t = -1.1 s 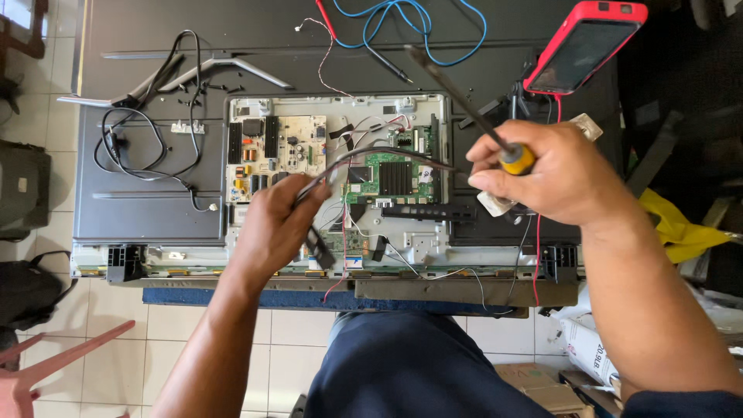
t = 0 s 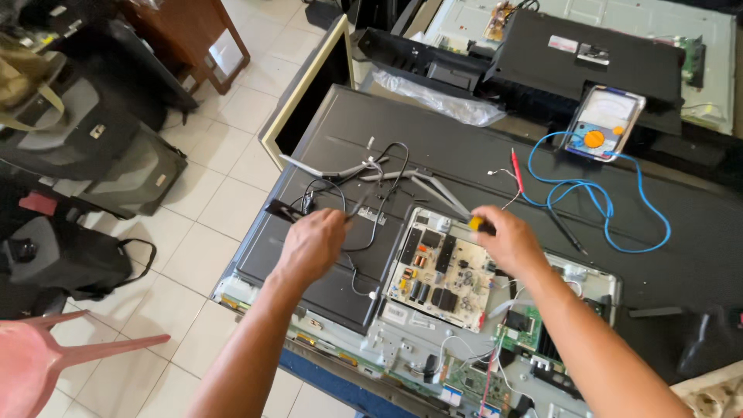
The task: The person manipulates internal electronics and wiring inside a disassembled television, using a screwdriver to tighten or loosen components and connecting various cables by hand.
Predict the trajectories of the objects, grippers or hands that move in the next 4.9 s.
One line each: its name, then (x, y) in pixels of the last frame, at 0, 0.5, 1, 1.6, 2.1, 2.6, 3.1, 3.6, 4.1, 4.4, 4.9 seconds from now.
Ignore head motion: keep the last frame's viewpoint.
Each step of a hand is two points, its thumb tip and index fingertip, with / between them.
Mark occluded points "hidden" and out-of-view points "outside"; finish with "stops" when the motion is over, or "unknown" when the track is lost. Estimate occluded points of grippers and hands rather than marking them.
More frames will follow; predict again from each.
yellow and black screwdriver: (474, 221) (414, 193) stops
black plastic strip with attached wire harness: (288, 214) (311, 236) (303, 242) stops
thin white wire: outside outside outside outside outside (647, 367) (631, 361) stops
thin red and black wire: (489, 377) (489, 377) (489, 377) (489, 377) (489, 377) (484, 385) (444, 351) (443, 353) (408, 315) (408, 306) (417, 310)
left hand: (348, 228)/(341, 228) (344, 284)/(343, 247) (342, 222)/(346, 226) (429, 297)/(430, 297) outside outside (420, 352)/(420, 352) (412, 341)/(433, 322) (466, 357)/(458, 338) (452, 337)/(452, 340) (461, 345)/(465, 344)
right hand: (475, 237)/(474, 214) (426, 201)/(423, 184) (631, 407)/(631, 398) outside outside outside outside (521, 384)/(515, 375) (483, 340)/(484, 342) (479, 331)/(488, 336) (511, 405)/(520, 402)

